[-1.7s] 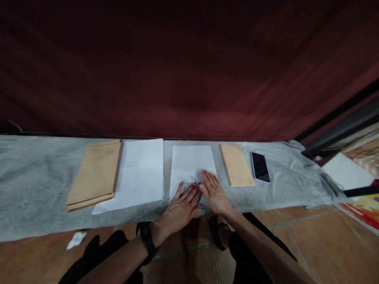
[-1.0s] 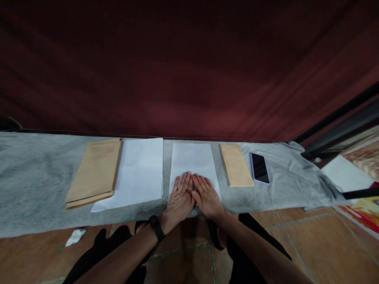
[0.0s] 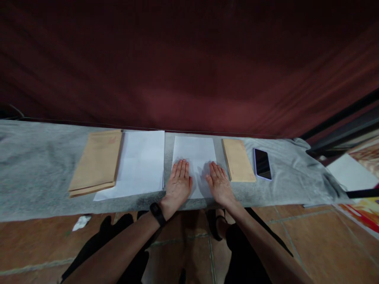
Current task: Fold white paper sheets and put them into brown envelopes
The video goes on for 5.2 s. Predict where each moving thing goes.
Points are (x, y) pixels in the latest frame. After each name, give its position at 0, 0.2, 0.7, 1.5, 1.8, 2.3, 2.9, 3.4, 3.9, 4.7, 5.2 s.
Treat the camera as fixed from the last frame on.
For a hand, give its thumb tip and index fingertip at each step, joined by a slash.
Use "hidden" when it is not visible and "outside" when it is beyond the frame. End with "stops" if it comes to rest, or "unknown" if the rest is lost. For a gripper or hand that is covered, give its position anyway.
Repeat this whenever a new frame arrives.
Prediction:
left hand: (190, 177)/(188, 163) (196, 177)/(197, 163) (197, 176)/(198, 164) (188, 170)/(183, 157) (184, 169)/(178, 157) (194, 172)/(195, 160) (189, 160)/(186, 150) (179, 165)/(175, 155) (177, 169)/(174, 154) (173, 187)/(180, 176) (178, 170)/(178, 171)
right hand: (206, 176)/(209, 165) (200, 174)/(201, 163) (198, 173)/(199, 163) (204, 171)/(210, 160) (207, 171)/(213, 160) (198, 170)/(198, 160) (201, 162)/(203, 153) (215, 168)/(214, 162) (220, 169)/(217, 164) (211, 189)/(206, 185) (213, 174)/(213, 181)

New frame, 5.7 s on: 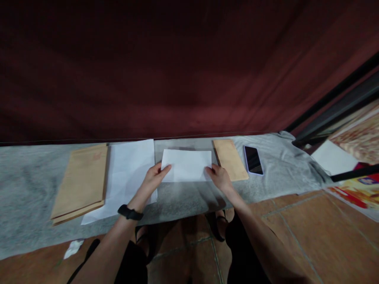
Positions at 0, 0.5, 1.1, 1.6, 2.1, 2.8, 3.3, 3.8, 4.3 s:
white paper sheet: (187, 166) (188, 154) (184, 174) (186, 180) (186, 181) (185, 167) stops
left hand: (171, 167)/(171, 169) (171, 163)/(170, 162) (168, 174)/(164, 165) (158, 181)/(165, 170) (165, 204)/(178, 198) (168, 175)/(167, 182) (166, 173)/(164, 180) (165, 171)/(163, 174) (166, 172)/(163, 173)
right hand: (207, 168)/(209, 174) (224, 154)/(215, 155) (214, 183)/(202, 171) (211, 196)/(197, 190) (208, 195)/(204, 194) (205, 170)/(206, 166) (205, 167)/(207, 160) (204, 165)/(207, 159) (187, 172)/(186, 162)

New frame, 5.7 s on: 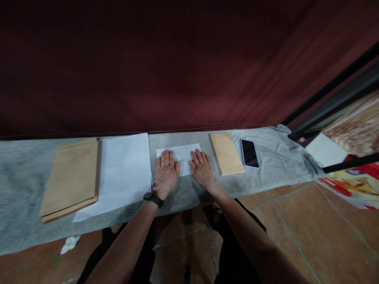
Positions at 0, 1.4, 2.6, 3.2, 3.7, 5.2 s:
left hand: (178, 163)/(171, 152) (182, 175)/(182, 161) (173, 167)/(164, 157) (182, 163)/(181, 152) (178, 160)/(173, 150) (182, 158)/(181, 149)
right hand: (191, 163)/(192, 153) (180, 168)/(181, 158) (199, 163)/(204, 153) (181, 158)/(182, 152) (185, 158)/(187, 149) (182, 154)/(181, 149)

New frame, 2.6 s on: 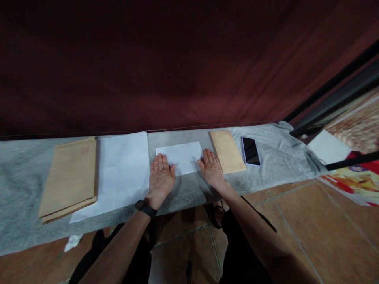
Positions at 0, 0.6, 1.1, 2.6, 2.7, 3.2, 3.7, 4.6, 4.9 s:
left hand: (172, 166)/(164, 156) (181, 162)/(181, 151) (178, 159)/(173, 149) (182, 157)/(180, 148) (181, 157)/(180, 148) (176, 154)/(172, 146) (169, 155)/(162, 147) (181, 157)/(180, 147) (179, 156)/(177, 146)
right hand: (199, 162)/(204, 152) (181, 157)/(181, 150) (185, 157)/(187, 148) (182, 152)/(181, 148) (181, 152)/(181, 148) (186, 152)/(188, 144) (196, 151)/(201, 143) (181, 150)/(180, 146) (181, 152)/(183, 145)

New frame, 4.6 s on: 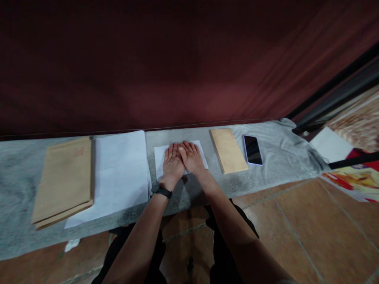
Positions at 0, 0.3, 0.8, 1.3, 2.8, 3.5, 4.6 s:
white paper sheet: (180, 159) (181, 158) (181, 159) (182, 159) (180, 159) (180, 159) (173, 147)
left hand: (181, 156)/(180, 146) (179, 155)/(176, 145) (175, 156)/(169, 146) (170, 159)/(164, 149) (185, 171)/(183, 158) (185, 171)/(183, 158) (171, 155)/(175, 150)
right hand: (181, 150)/(180, 145) (181, 152)/(182, 144) (191, 152)/(194, 143) (197, 153)/(200, 143) (196, 161)/(197, 150) (203, 157)/(205, 154) (196, 157)/(192, 155)

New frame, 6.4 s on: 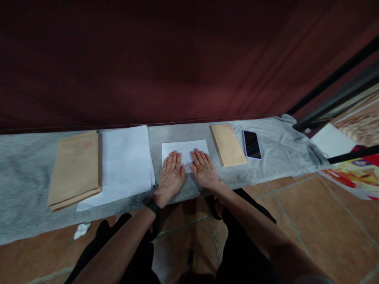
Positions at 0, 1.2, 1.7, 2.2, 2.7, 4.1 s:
left hand: (182, 168)/(179, 155) (190, 167)/(190, 153) (186, 161)/(186, 149) (182, 158)/(181, 146) (177, 155)/(172, 145) (173, 154)/(166, 144)
right hand: (191, 165)/(192, 153) (188, 158)/(189, 149) (187, 156)/(187, 148) (190, 155)/(190, 145) (195, 152)/(198, 143) (200, 150)/(205, 142)

